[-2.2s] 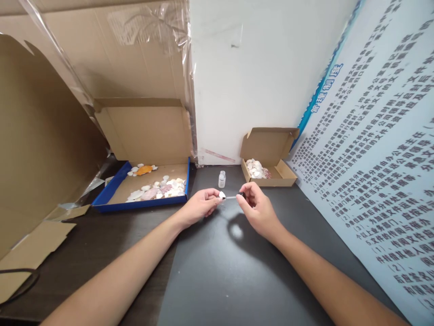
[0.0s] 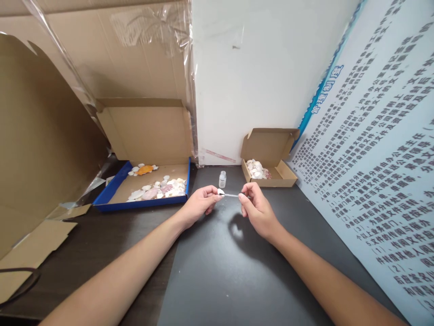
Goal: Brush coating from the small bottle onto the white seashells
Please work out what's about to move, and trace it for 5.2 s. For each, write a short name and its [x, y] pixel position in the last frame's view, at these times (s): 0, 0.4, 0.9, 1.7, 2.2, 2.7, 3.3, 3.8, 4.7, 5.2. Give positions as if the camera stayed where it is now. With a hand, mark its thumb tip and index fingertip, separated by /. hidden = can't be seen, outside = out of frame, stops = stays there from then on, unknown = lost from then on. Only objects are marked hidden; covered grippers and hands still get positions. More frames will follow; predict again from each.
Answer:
left hand: [224, 196]/[219, 198] [224, 195]/[219, 197] [222, 195]/[219, 197] [217, 201]/[216, 200] [216, 202]/[216, 202] [219, 198]/[215, 201] stops
right hand: [240, 194]/[243, 196] [240, 195]/[243, 197] [242, 193]/[242, 195] [238, 196]/[244, 195] [237, 198]/[241, 197] [236, 200]/[242, 197] [236, 200]/[241, 198] [236, 200]/[240, 199] [236, 197]/[233, 199] [234, 198]/[234, 201]

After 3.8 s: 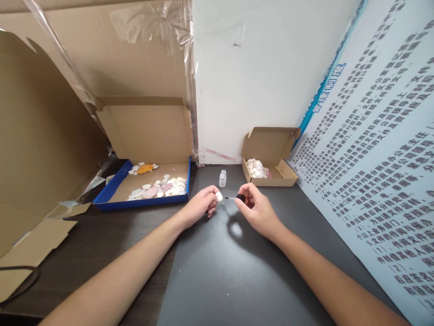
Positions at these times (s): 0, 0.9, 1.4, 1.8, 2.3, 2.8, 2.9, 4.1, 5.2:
left hand: [219, 198]/[217, 198] [220, 196]/[217, 195] [221, 197]/[218, 195] [223, 196]/[220, 195] [222, 190]/[220, 193] [222, 190]/[216, 194] [223, 192]/[217, 194] [221, 191]/[220, 193] [176, 180]/[181, 182]

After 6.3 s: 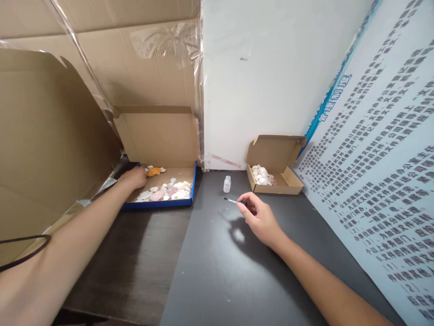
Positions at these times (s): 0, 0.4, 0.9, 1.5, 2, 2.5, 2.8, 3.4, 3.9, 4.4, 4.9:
small clear glass bottle: [227, 185] [227, 185] [227, 185] [227, 183] [233, 201] [234, 202] [235, 205] [235, 202] stops
black bottle cap with brush: [236, 202] [236, 203] [237, 203] [251, 189] [253, 195] [250, 195] stops
left hand: [146, 180]/[146, 175] [148, 181]/[143, 173] [161, 170]/[165, 168] [230, 188]/[227, 187] [233, 207]/[230, 204] [237, 210]/[229, 207] [235, 211]/[230, 206] [237, 209]/[231, 204] [234, 207]/[229, 203] stops
right hand: [238, 204]/[239, 206] [238, 205]/[238, 206] [238, 205]/[238, 206] [252, 192]/[254, 189] [255, 195]/[256, 193] [250, 197]/[250, 194] [248, 201]/[247, 198] [251, 193]/[250, 199] [253, 191]/[252, 196] [251, 195]/[248, 197] [249, 198]/[248, 195]

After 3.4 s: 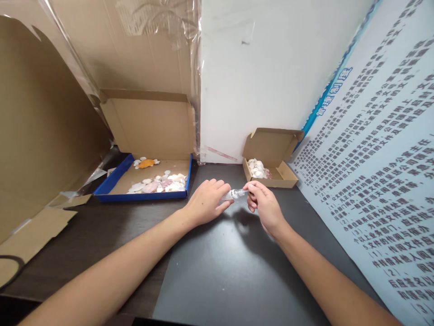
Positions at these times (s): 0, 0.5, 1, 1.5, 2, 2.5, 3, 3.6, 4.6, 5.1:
small clear glass bottle: [231, 195] [230, 193] [230, 193] [231, 192] [227, 189] [222, 185] [225, 169] stops
black bottle cap with brush: [245, 191] [246, 189] [245, 190] [246, 190] [248, 186] [252, 184] [255, 180] [241, 189] [233, 197] [231, 201]
left hand: [233, 201]/[227, 197] [230, 199]/[225, 195] [232, 199]/[226, 196] [229, 197]/[226, 193] [225, 195]/[222, 193] [223, 191]/[218, 192] [228, 174]/[225, 175] [208, 200]/[216, 192] [217, 203]/[218, 200] [218, 204]/[214, 201]
right hand: [248, 186]/[246, 191] [250, 184]/[248, 189] [248, 187]/[245, 190] [245, 190]/[245, 188] [253, 186]/[252, 184] [255, 184]/[256, 182] [252, 183]/[257, 182] [240, 192]/[244, 190] [236, 197]/[237, 198] [234, 197]/[236, 199]

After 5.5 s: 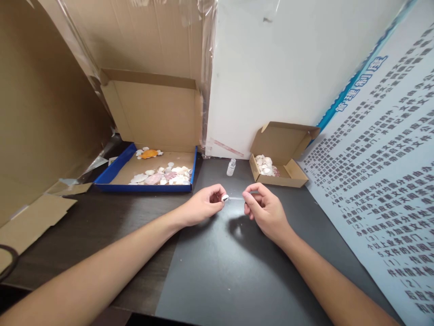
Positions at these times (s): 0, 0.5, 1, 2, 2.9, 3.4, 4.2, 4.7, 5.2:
left hand: [227, 206]/[223, 202] [230, 202]/[225, 201] [230, 202]/[224, 202] [230, 202]/[224, 202] [231, 202]/[225, 201] [232, 202]/[225, 201] [233, 201]/[225, 202] [232, 200]/[226, 200] [230, 195]/[226, 201]

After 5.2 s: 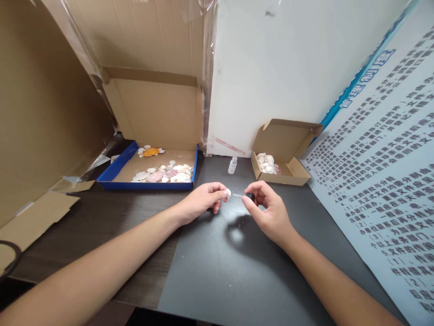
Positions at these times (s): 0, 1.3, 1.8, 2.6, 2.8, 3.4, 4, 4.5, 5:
left hand: [231, 193]/[228, 199] [227, 194]/[224, 196] [231, 191]/[228, 197] [230, 191]/[229, 195] [229, 190]/[229, 196] [227, 191]/[227, 195] [226, 191]/[225, 194] [227, 191]/[225, 194] [225, 189]/[222, 191]

